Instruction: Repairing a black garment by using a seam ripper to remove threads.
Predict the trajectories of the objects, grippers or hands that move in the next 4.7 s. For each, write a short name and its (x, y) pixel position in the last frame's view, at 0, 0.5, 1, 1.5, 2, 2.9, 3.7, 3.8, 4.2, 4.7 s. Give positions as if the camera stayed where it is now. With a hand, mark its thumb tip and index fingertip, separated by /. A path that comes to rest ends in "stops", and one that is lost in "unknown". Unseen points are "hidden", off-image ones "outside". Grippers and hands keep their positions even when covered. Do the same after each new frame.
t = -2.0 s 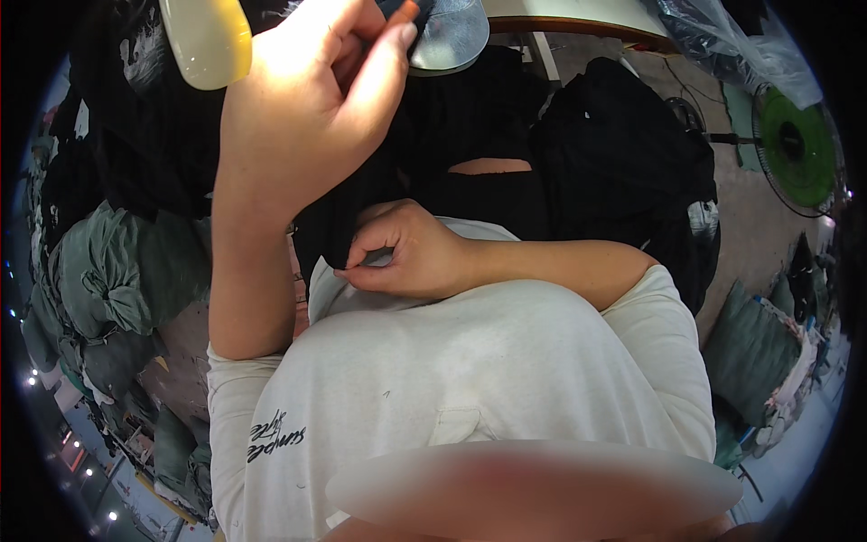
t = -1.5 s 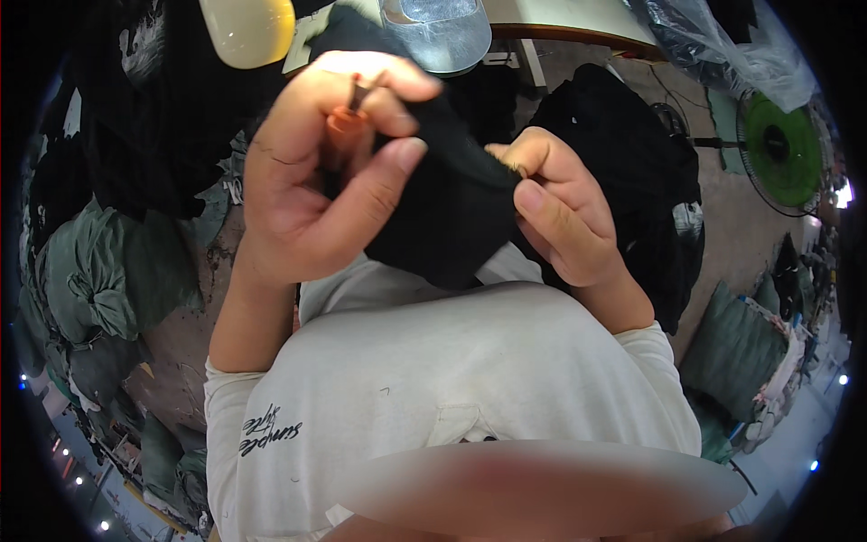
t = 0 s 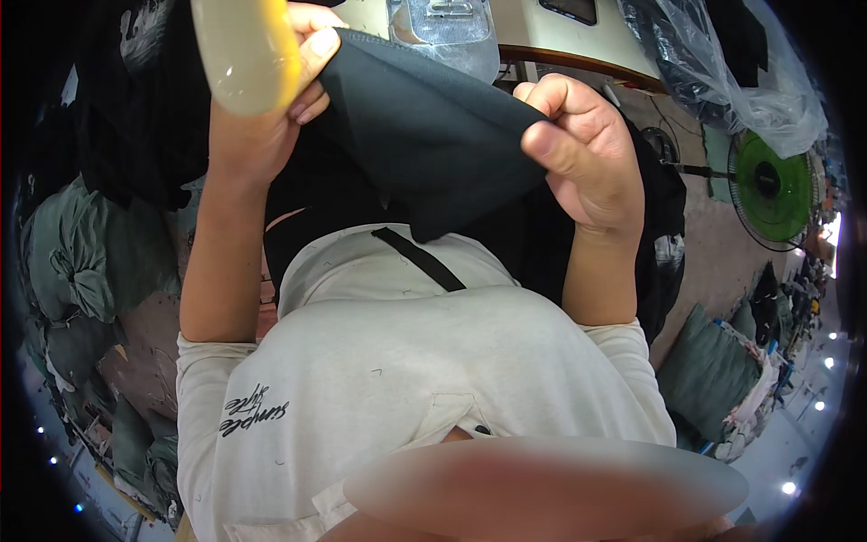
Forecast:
orange seam ripper: hidden (284, 31) hidden hidden hidden (340, 221) (335, 231) (337, 231) (336, 230) hidden
black garment: (427, 142) (426, 130) (417, 103) (400, 104) (395, 101) (359, 150) (348, 153) (350, 151) (350, 149) (352, 143)
left hand: (320, 40)/(332, 28) (359, 37)/(359, 30) outside outside outside (340, 235)/(337, 213) (337, 240)/(332, 218) (340, 238)/(333, 217) (344, 234)/(338, 215) (347, 225)/(345, 205)
right hand: (521, 138)/(525, 134) (505, 92)/(510, 64) (486, 101)/(471, 69) (442, 125)/(446, 67) (422, 139)/(462, 108) (363, 204)/(365, 192) (359, 214)/(360, 199) stops

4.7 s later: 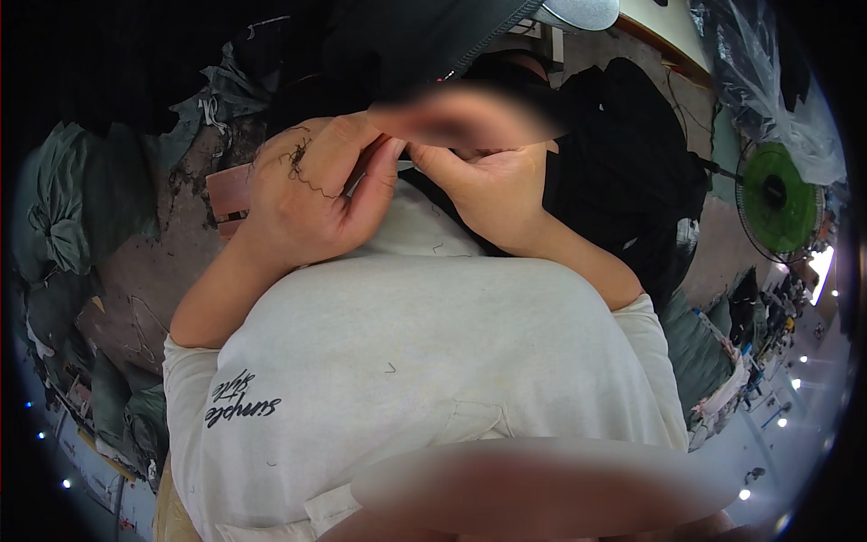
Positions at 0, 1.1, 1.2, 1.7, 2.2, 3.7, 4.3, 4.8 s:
orange seam ripper: hidden (408, 112) (403, 82) (387, 136) (397, 127) (394, 124) (405, 118) (401, 123)
left hand: (390, 144)/(395, 118) (411, 129)/(407, 106) (402, 105)/(394, 81) (383, 154)/(386, 125) (394, 149)/(395, 117) (388, 143)/(401, 98) (397, 140)/(412, 92) (395, 141)/(406, 97)
right hand: (408, 140)/(407, 109) (406, 143)/(417, 91) (402, 146)/(413, 87) (400, 152)/(413, 78) (403, 149)/(415, 73) (399, 148)/(422, 60) (399, 148)/(423, 54) (398, 144)/(424, 51)

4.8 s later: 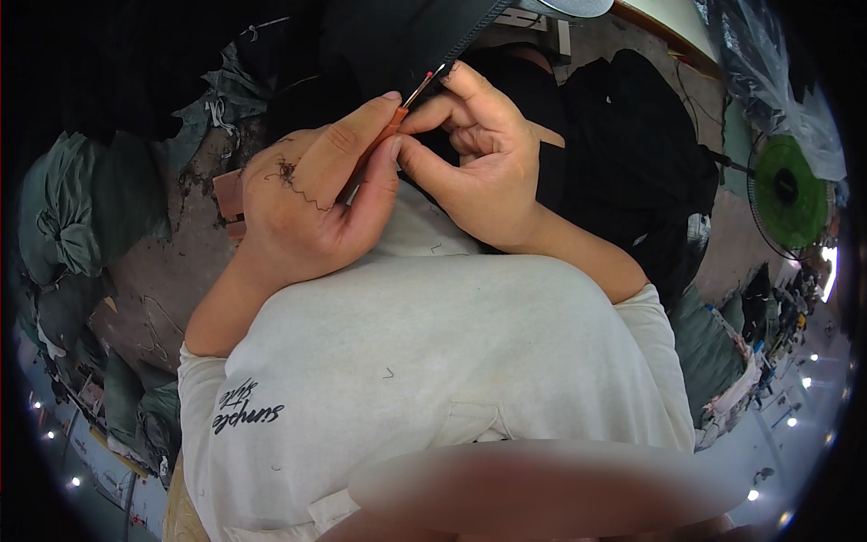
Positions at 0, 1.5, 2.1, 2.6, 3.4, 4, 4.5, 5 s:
orange seam ripper: (393, 123) (423, 97) (438, 86) (456, 64) (479, 33) (493, 11) (492, 15) outside
black garment: (396, 47) (402, 40) (397, 35) (399, 24) outside outside outside outside
left hand: (388, 142)/(395, 97) (398, 117)/(433, 73) (412, 112)/(442, 64) (435, 88)/(464, 42) (440, 55)/(472, 11) (448, 36)/outside (464, 51)/(496, 6) (487, 11)/outside
right hand: (392, 144)/(413, 48) (398, 141)/(408, 62) (396, 137)/(410, 65) (391, 149)/(405, 71) (390, 153)/(398, 83) (393, 158)/(398, 104) (390, 157)/(399, 78) (389, 158)/(396, 114)

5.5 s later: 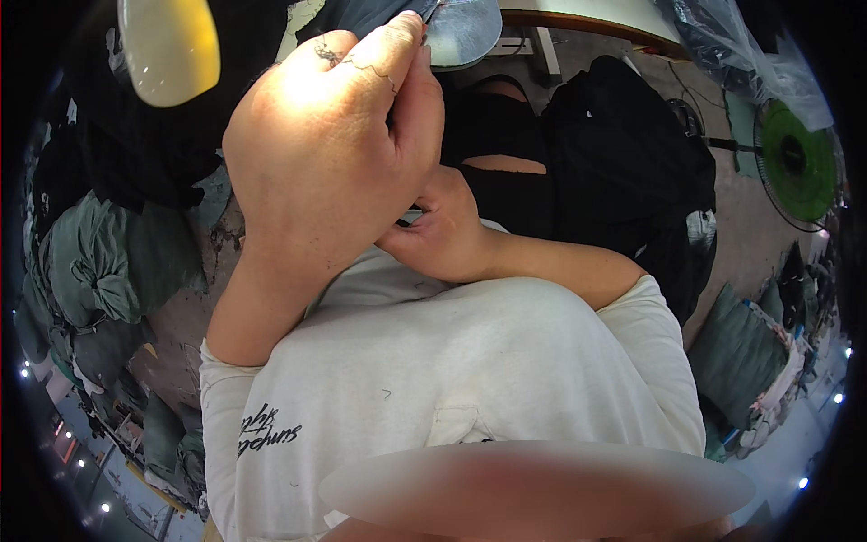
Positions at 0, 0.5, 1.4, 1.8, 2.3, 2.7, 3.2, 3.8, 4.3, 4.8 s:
orange seam ripper: (425, 24) (429, 23) (431, 24) (285, 117) (370, 174) (389, 169) (535, 323) (421, 121) (479, 149) (404, 140)
black garment: (359, 16) (371, 3) (437, 136) (370, 168) (428, 238) (459, 230) (646, 226) (533, 187) (550, 226) (506, 204)
left hand: (411, 59)/(414, 33) (422, 46)/(421, 19) (413, 43)/(420, 12) (307, 123)/(314, 107) (399, 185)/(416, 178) (424, 207)/(429, 191) (538, 361)/(533, 351) (483, 133)/(489, 81) (529, 185)/(533, 164) (462, 152)/(450, 152)
right hand: (357, 224)/(351, 191) (358, 217)/(357, 199) (360, 226)/(338, 175) (425, 231)/(393, 132) (560, 258)/(524, 53) (617, 261)/(601, 20) unknown

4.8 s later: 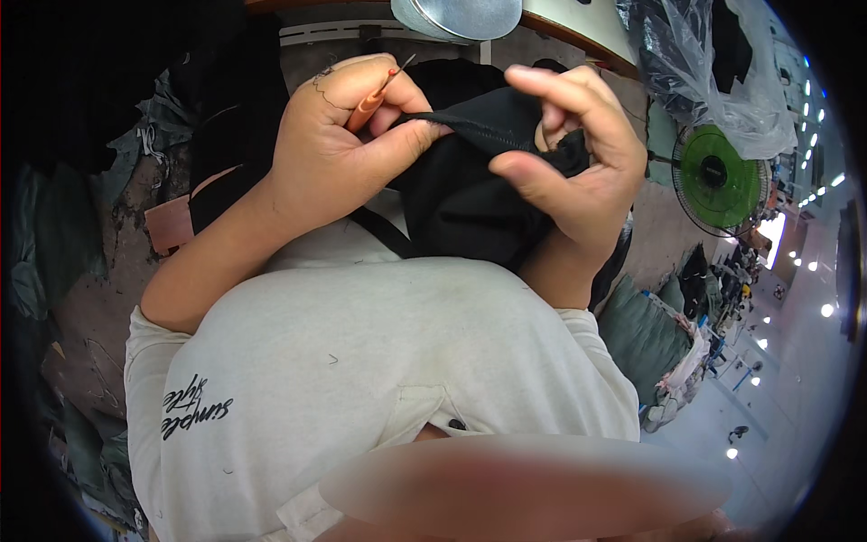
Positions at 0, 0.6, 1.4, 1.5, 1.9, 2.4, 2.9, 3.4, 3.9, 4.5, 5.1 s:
orange seam ripper: (368, 104) (360, 77) (360, 81) (367, 89) (385, 101) (274, 52) (264, 43) (285, 102) (269, 110) (274, 71) (264, 19)
black garment: (474, 183) (461, 188) (467, 175) (464, 177) (465, 182) (423, 152) (388, 144) (380, 129) (416, 157) (401, 139) (414, 90)
left hand: (427, 126)/(418, 124) (421, 114)/(417, 124) (423, 139)/(425, 119) (432, 146)/(432, 126) (454, 153)/(429, 137) (333, 73)/(300, 67) (314, 59)/(298, 46) (309, 60)/(313, 62) (357, 105)/(399, 52) (376, 83)/(395, 74) outside
right hand: (483, 160)/(519, 81) (476, 143)/(484, 125) (492, 107)/(505, 89) (494, 105)/(507, 89) (525, 89)/(539, 74) (560, 128)/(577, 69) (438, 248)/(481, 231) (393, 140)/(427, 90) (473, 124)/(450, 108) (452, 128)/(480, 120) (490, 52)/(501, 30)

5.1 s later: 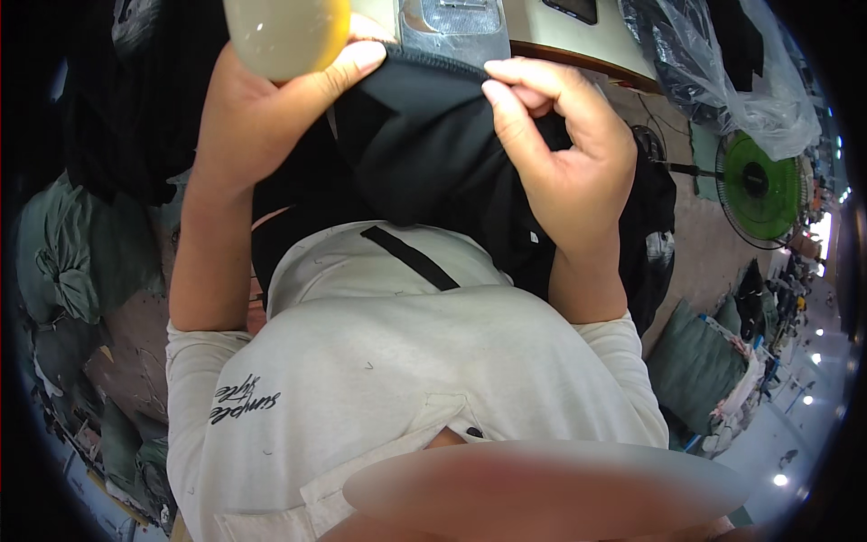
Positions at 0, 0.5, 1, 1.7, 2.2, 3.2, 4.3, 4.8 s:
orange seam ripper: (293, 88) (281, 51) (275, 57) outside hidden hidden (365, 211) (319, 198)
black garment: (427, 142) (402, 127) (412, 139) (426, 117) (418, 92) (411, 90) (442, 144) (420, 168)
left hand: (358, 53)/(373, 47) (342, 36)/(372, 30) (341, 39)/(367, 32) outside outside outside (431, 203)/(422, 176) (388, 197)/(392, 215)
right hand: (492, 98)/(497, 76) (439, 193)/(444, 177) (485, 139)/(496, 129) (500, 125)/(489, 64) (475, 128)/(473, 44) (458, 118)/(458, 27) (493, 115)/(498, 59) (452, 205)/(458, 180)

